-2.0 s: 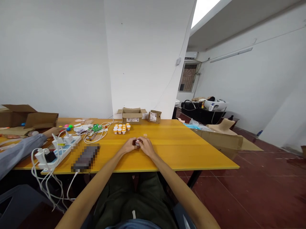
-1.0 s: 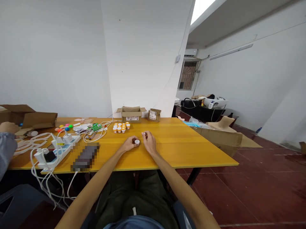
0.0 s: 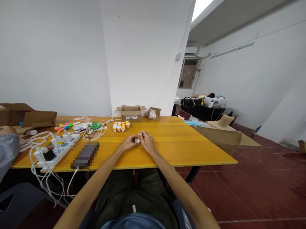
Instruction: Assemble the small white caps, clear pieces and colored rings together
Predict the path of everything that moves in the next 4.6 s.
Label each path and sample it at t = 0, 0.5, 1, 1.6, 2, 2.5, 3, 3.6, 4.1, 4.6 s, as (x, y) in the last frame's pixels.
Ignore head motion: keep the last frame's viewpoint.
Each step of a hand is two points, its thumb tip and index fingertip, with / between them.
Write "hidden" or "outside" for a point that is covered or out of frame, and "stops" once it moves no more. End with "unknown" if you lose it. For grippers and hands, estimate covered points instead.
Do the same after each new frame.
small white insert: (141, 134) (139, 135) (138, 138) stops
right hand: (139, 134)/(137, 135) (139, 135)/(137, 136) (137, 138)/(135, 139) (136, 139)/(135, 140) stops

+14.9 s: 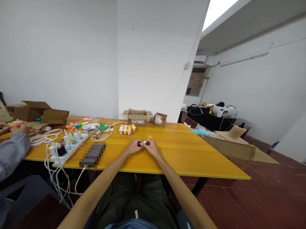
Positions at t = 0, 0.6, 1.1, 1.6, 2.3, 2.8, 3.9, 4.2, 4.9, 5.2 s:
clear plastic piece: (150, 137) (150, 137) (150, 137) (150, 137) (150, 137) (147, 138) (145, 141) stops
right hand: (139, 144)/(142, 146) (140, 143)/(143, 146) (140, 144)/(143, 146) (144, 138)/(145, 137) (148, 140)/(146, 137) (144, 139)/(143, 137) (142, 143)/(141, 140) (142, 143)/(141, 140) (143, 139)/(145, 146) (142, 142)/(142, 143)

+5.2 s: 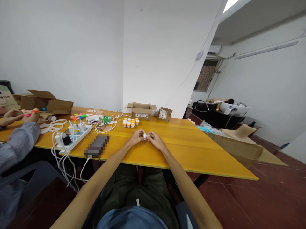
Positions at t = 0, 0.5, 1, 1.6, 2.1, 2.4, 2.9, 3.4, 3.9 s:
right hand: (145, 136)/(145, 137) (145, 135)/(149, 143) (145, 137)/(145, 136) stops

